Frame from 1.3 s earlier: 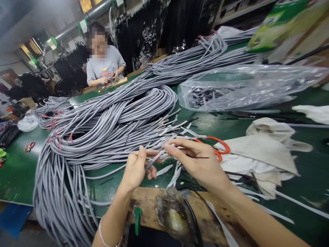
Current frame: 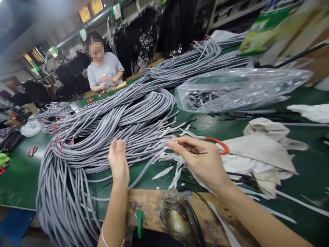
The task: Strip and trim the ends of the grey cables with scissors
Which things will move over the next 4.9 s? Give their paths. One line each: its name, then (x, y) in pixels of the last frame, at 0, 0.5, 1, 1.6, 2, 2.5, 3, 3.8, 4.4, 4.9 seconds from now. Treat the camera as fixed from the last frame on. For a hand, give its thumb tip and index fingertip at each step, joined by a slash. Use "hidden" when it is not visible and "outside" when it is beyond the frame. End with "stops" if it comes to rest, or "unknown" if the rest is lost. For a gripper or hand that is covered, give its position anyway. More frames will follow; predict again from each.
grey cable: (151, 161) (152, 158) (151, 162) (143, 153) (147, 154) (149, 157) (151, 164) (151, 162) (158, 163) (148, 152)
thin black sleeve tube: (198, 152) (190, 162) (186, 168) (163, 148) (157, 159) (157, 159) hidden hidden hidden hidden
left hand: (124, 141)/(121, 140) (162, 155)/(161, 161) (159, 158)/(166, 162) (147, 150)/(153, 150) (150, 150)/(155, 150) (153, 152)/(159, 151) (154, 160)/(162, 160) (157, 160)/(160, 164) (158, 164)/(168, 160) (157, 152)/(160, 154)
right hand: (165, 142)/(168, 148) (158, 152)/(164, 164) (156, 158)/(171, 169) (157, 152)/(158, 162) (153, 157)/(160, 178) (157, 154)/(167, 175) (186, 132)/(193, 144) (156, 152)/(163, 159) (163, 142)/(173, 153) (173, 143)/(178, 149)

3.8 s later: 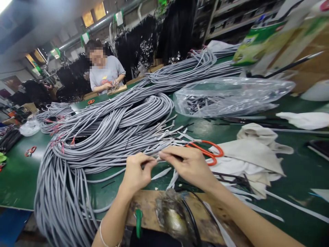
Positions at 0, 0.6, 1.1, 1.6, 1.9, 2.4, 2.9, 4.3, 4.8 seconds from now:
grey cable: (150, 162) (156, 162) (147, 153) (138, 158) (138, 160) (143, 161) (149, 160) (140, 156) (142, 158)
orange-handled scissors: (203, 150) (203, 150) (203, 150) (211, 132) (171, 164) (169, 167) (179, 161) (173, 159) (167, 166)
thin black sleeve tube: hidden hidden hidden hidden hidden hidden hidden (148, 141) (155, 145)
left hand: (155, 160)/(159, 164) (157, 164)/(166, 160) (156, 152)/(158, 154) (139, 154)/(147, 161) (140, 158)/(148, 171) (144, 159)/(152, 174) (158, 156)/(155, 149) (148, 155)/(139, 160) (150, 157)/(139, 162)
right hand: (155, 152)/(161, 159) (161, 142)/(171, 154) (170, 144)/(175, 150) (192, 136)/(204, 138) (153, 163)/(167, 163) (150, 167)/(168, 168) (157, 156)/(170, 161) (150, 155)/(162, 158) (156, 160)/(160, 164)

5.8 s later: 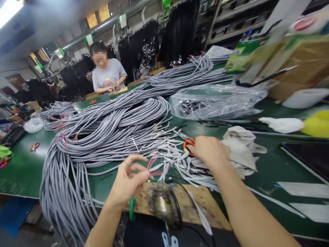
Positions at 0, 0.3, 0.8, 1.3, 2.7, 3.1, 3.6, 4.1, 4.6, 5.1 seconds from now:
grey cable: (138, 172) outside (102, 176) hidden hidden hidden hidden hidden hidden hidden
left hand: (152, 169)/(146, 162) outside (118, 180)/(120, 177) unknown
right hand: (189, 142)/(190, 147) (158, 153)/(159, 156) (160, 148)/(158, 151) (166, 147)/(169, 138) (152, 147)/(153, 158) (153, 148)/(151, 158) (156, 148)/(157, 157) (154, 149)/(156, 158) (150, 155)/(150, 162) (153, 148)/(155, 160)

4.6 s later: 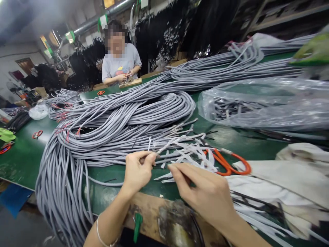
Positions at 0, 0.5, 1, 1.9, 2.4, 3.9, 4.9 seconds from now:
grey cable: (149, 158) (156, 162) (156, 165) (152, 158) (156, 159) (157, 160) (152, 162)
thin black sleeve tube: (187, 178) (191, 172) (185, 183) (197, 155) (192, 152) (197, 167) (193, 166)
left hand: (155, 152)/(159, 159) (166, 158)/(170, 160) (159, 161)/(169, 159) (159, 154)/(165, 157) (167, 152)/(164, 163) (161, 158)/(171, 153) (161, 156)/(169, 157)
right hand: (169, 167)/(166, 175) (174, 158)/(172, 172) (172, 165)/(167, 173) (177, 152)/(178, 155) (179, 150)/(181, 162) (178, 154)/(177, 162) (172, 153)/(172, 165)

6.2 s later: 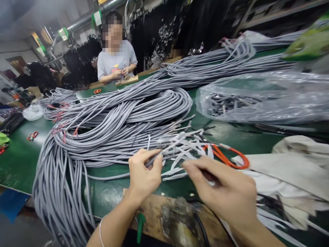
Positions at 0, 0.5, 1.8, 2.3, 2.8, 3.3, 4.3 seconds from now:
grey cable: (151, 161) (153, 162) (158, 162) (155, 165) (160, 165) (160, 168) (160, 164)
thin black sleeve tube: (208, 176) (199, 165) hidden hidden hidden hidden hidden
left hand: (158, 155)/(163, 153) (161, 156)/(167, 154) (165, 160)/(174, 158) (162, 160)/(172, 158) (169, 163)/(176, 155) (166, 159)/(173, 160) (174, 161)/(171, 161)
right hand: (180, 163)/(179, 171) (178, 153)/(177, 160) (177, 156)/(177, 163) (173, 168)/(173, 177) (182, 160)/(176, 164) (177, 163)/(175, 170) (183, 167)/(173, 174)

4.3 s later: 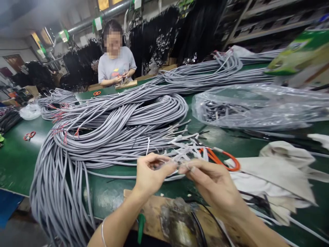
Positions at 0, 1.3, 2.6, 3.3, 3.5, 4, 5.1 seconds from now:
grey cable: (163, 165) (159, 163) (155, 156) (159, 161) (160, 161) (160, 161) (165, 163)
left hand: (177, 162)/(173, 162) (164, 149)/(161, 154) (161, 152)/(161, 164) (168, 156)/(164, 171) (170, 155)/(163, 172) (170, 156)/(166, 171) (184, 168)/(174, 167)
right hand: (187, 168)/(176, 175) (173, 155)/(174, 161) (184, 169)/(183, 180) (176, 158)/(174, 164) (178, 158)/(176, 165) (179, 157)/(176, 163) (184, 164)/(179, 170)

